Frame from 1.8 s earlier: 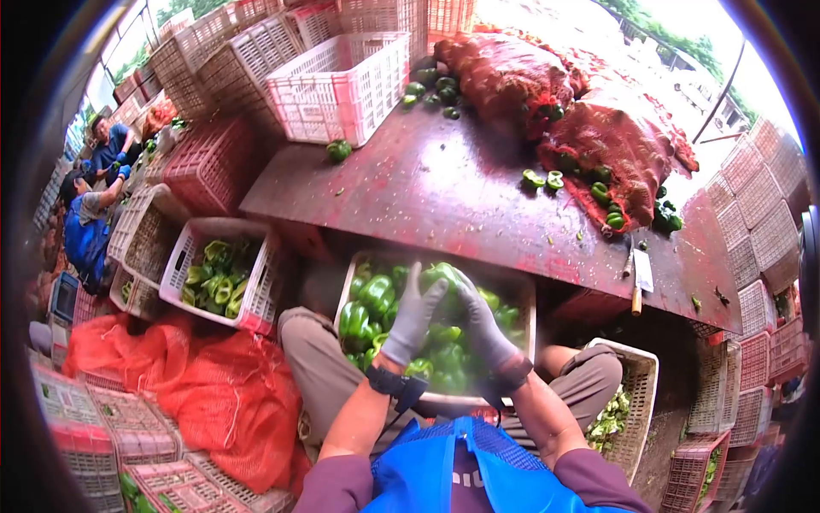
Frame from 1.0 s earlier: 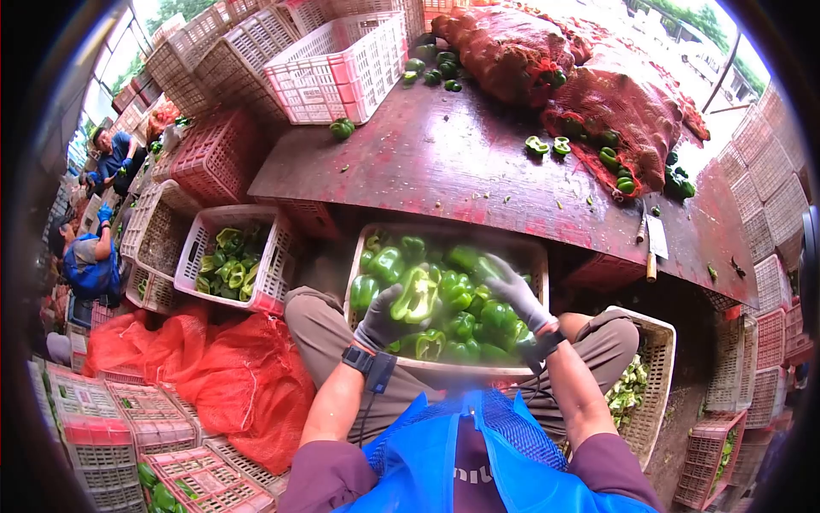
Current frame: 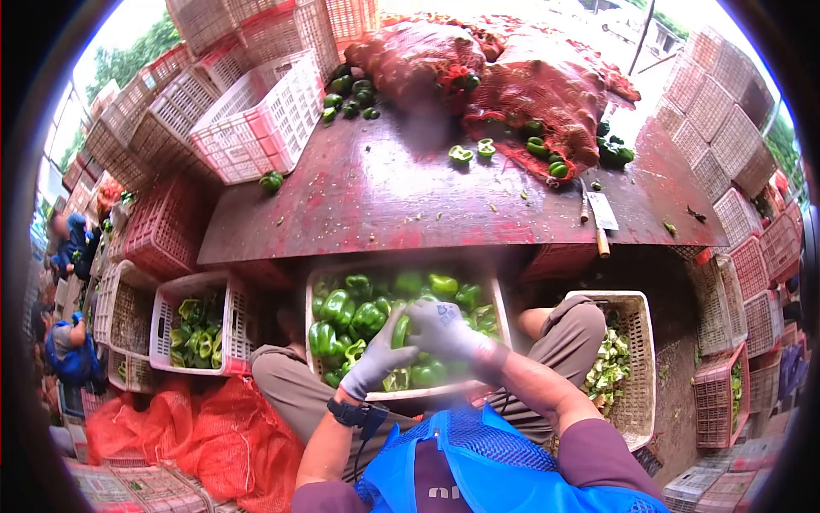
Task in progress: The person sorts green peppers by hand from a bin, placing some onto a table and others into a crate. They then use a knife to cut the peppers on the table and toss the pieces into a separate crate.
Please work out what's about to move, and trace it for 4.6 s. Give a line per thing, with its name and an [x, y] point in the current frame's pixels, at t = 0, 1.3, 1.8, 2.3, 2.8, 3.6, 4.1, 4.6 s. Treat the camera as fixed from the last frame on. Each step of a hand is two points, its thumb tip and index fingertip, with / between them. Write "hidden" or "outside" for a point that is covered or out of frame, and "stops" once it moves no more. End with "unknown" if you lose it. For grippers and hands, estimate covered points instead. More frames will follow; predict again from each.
green pepper half: [460, 155] [460, 155] [457, 149] [418, 235] [405, 281] hidden hidden hidden
left hand: [415, 352]/[403, 309] [398, 303]/[389, 274] [399, 303]/[388, 276] [396, 272]/[373, 255] [418, 282]/[407, 267] [456, 275]/[444, 254] [480, 279]/[477, 278] [487, 284]/[476, 290]
right hand: [411, 335]/[411, 316] [610, 272]/[614, 263] [457, 154]/[459, 153] [427, 240]/[422, 240] [413, 290]/[413, 294] [615, 288]/[618, 285] [613, 305]/[617, 301] [503, 164]/[511, 160]

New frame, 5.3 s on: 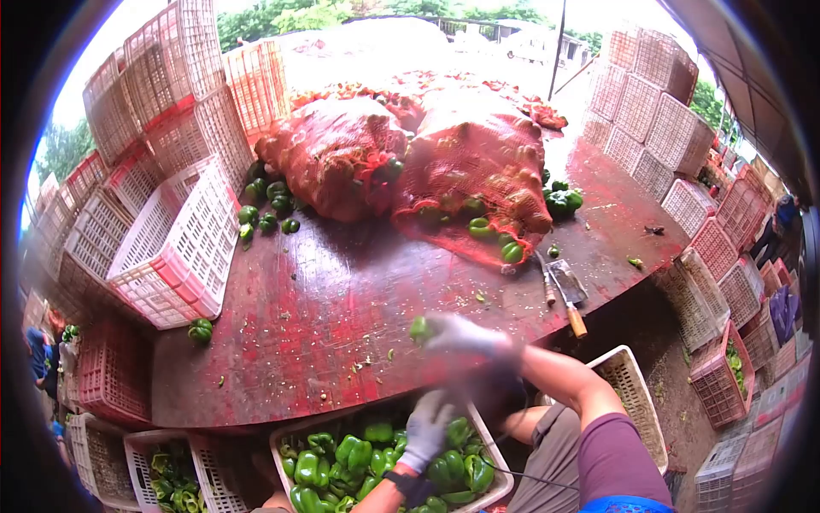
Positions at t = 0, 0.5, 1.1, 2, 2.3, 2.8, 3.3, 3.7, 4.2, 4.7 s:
large red mesh sack of peppers: [474, 173] [474, 173] [474, 173] [472, 172] [474, 164] [477, 165] [488, 168] [502, 189] [490, 196] [490, 196]
small green pepper half: [420, 331] [423, 448] [424, 452] hidden hidden hidden hidden hidden hidden hidden
round green bell pepper: hidden hidden hidden hidden hidden hidden hidden hidden [500, 264] [453, 292]
left hand: [451, 406]/[440, 388] [414, 443]/[427, 434] [435, 455]/[417, 444] [442, 440]/[429, 415] [444, 438]/[431, 413] [437, 415]/[429, 387] [465, 257]/[467, 214] [455, 203]/[467, 198] [495, 258]/[472, 239] [457, 283]/[443, 268]
right hand: [423, 348]/[420, 333] [431, 465]/[409, 448] [556, 379]/[555, 374] [508, 204]/[509, 203] [523, 164]/[519, 167] [506, 161]/[501, 166] [502, 239]/[499, 248] [542, 265]/[535, 268] [556, 271]/[556, 277] [569, 308]/[577, 294]

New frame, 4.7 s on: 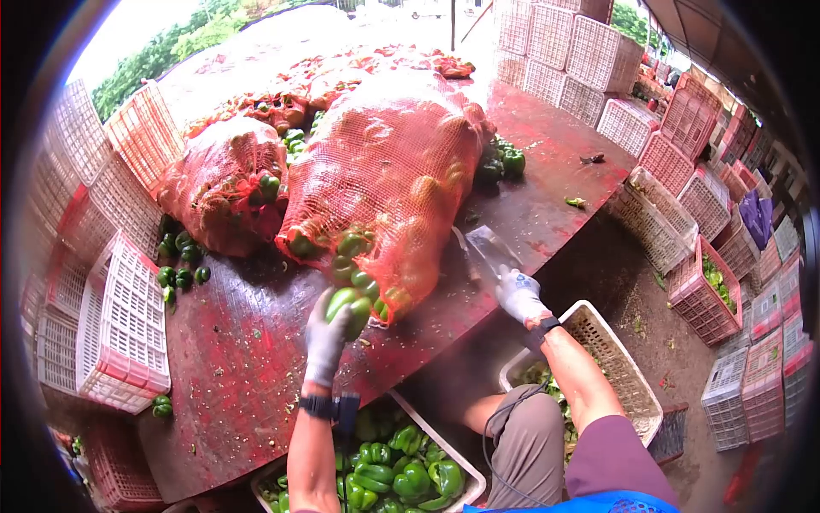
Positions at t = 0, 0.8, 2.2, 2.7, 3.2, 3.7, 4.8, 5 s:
cleaver with wooden handle: [496, 260] [364, 383] [296, 398] [270, 388] [402, 333] [431, 314] [310, 306] [307, 320]
round green bell pepper: [348, 312] [246, 342] [265, 387] [266, 392] hidden hidden hidden hidden
green bell pepper: hidden hidden hidden hidden hidden [384, 308] [308, 313] [310, 318]
left hand: [346, 305]/[332, 288] [320, 369]/[318, 373] [250, 383]/[260, 391] [249, 388]/[256, 391] [329, 316]/[317, 308] [380, 294]/[374, 269] [294, 314]/[299, 328] [286, 322]/[291, 334]
right hand: [500, 284]/[506, 264] [382, 428]/[376, 397] [305, 445]/[299, 417] [278, 415]/[283, 407] [406, 395]/[403, 364] [433, 368]/[430, 342] [311, 340]/[317, 331] [316, 352]/[318, 334]

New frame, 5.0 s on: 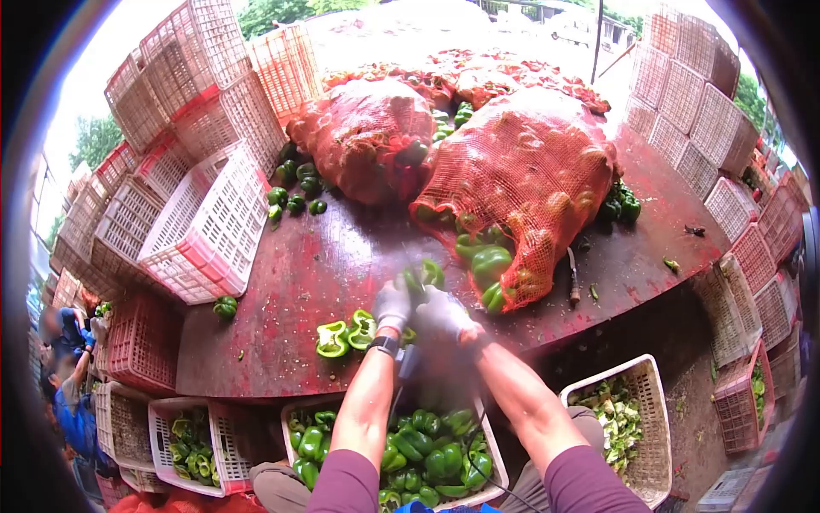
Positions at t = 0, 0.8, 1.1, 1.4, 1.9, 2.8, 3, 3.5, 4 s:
cleaver with wooden handle: [418, 280] [519, 309] [492, 326] [468, 311] [528, 309] [490, 281] [470, 283] [440, 264] [434, 268]
green bell pepper: [493, 298] [467, 311] [465, 309] [458, 306] hidden hidden hidden hidden hidden
large green bell pepper: [491, 264] [491, 264] [491, 264] [491, 264] [494, 261] [446, 277] [442, 274] [431, 273] [436, 267]
left hand: [401, 274]/[397, 287] [477, 310]/[455, 299] [468, 304]/[451, 299] [455, 306]/[443, 311] [498, 278]/[495, 253] [450, 271]/[433, 262] [446, 266]/[429, 261] [428, 260]/[427, 276] [421, 263]/[415, 278]
right hand: [422, 308]/[426, 295] [518, 354]/[522, 327] [494, 367]/[492, 349] [467, 336]/[467, 332] [524, 356]/[523, 335] [489, 324]/[486, 303] [473, 317]/[470, 310] [442, 287]/[442, 282] [433, 304]/[433, 301]

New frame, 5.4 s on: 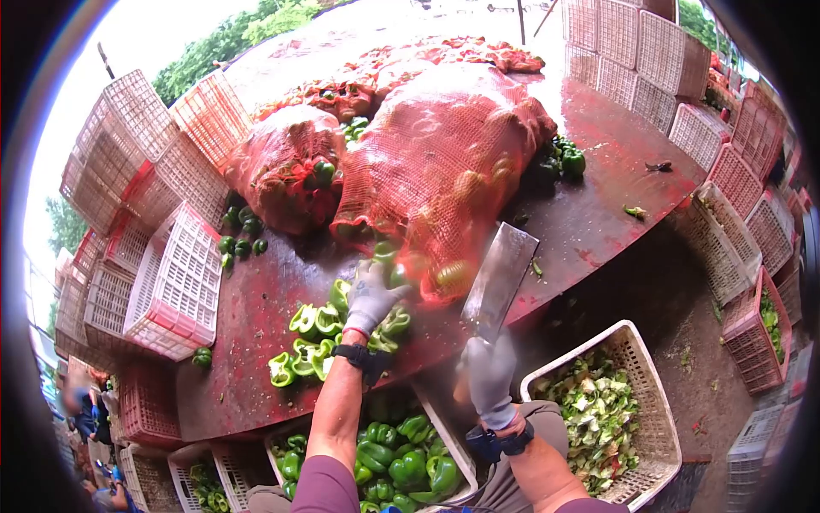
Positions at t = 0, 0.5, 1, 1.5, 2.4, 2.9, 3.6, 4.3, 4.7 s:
cleaver with wooden handle: [497, 289] [490, 290] [380, 342] [314, 422] [355, 395] [509, 312] [509, 295] stops
long green bell pepper: hidden [401, 257] [294, 395] [299, 398] hidden hidden hidden hidden hidden
green pepper half: hidden hidden hidden hidden [302, 403] [296, 413] [331, 446] [329, 465] [336, 470]
left hand: [409, 289]/[386, 260] [424, 279]/[407, 248] [280, 392]/[278, 383] [288, 396]/[290, 396] [276, 405]/[289, 394] [280, 412]/[286, 402] [311, 444]/[317, 425] [333, 475]/[312, 453] [338, 483]/[325, 459]
right hand: [473, 340]/[474, 330] [470, 340]/[471, 332] [394, 393]/[396, 370] [342, 445]/[341, 430] [376, 403]/[376, 391] [533, 335]/[528, 320] [380, 407]/[357, 383] [335, 465]/[340, 453] [341, 471]/[350, 464]

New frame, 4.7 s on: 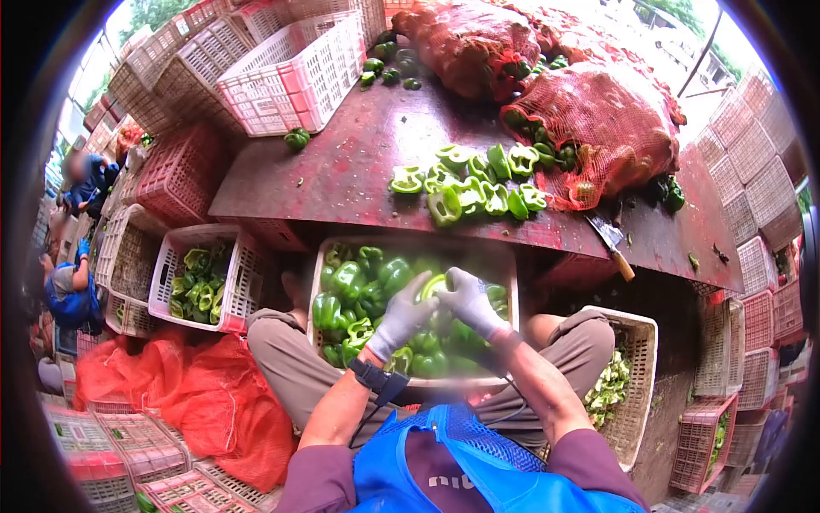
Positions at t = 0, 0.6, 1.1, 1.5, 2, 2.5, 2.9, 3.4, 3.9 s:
green pepper half: [434, 289] [458, 307] [466, 299] [465, 291] [469, 271] hidden hidden hidden hidden
green pepper half: [445, 206] [445, 206] [445, 206] [445, 206] [445, 206] [445, 206] [445, 206] [446, 209] [460, 255]
left hand: [437, 301]/[426, 274] [458, 305]/[464, 291] [467, 314]/[457, 281] [465, 302]/[451, 281] [468, 285]/[464, 252] [517, 292]/[517, 267] [486, 244]/[484, 228] [439, 206]/[432, 198] [464, 255]/[456, 252]
right hand: [438, 292]/[448, 290] [469, 298]/[468, 302] [469, 305]/[475, 298] [466, 292]/[475, 292] [579, 267]/[577, 268] [621, 364]/[621, 367] [626, 355]/[628, 349] [545, 273]/[547, 265] [474, 271]/[470, 242]

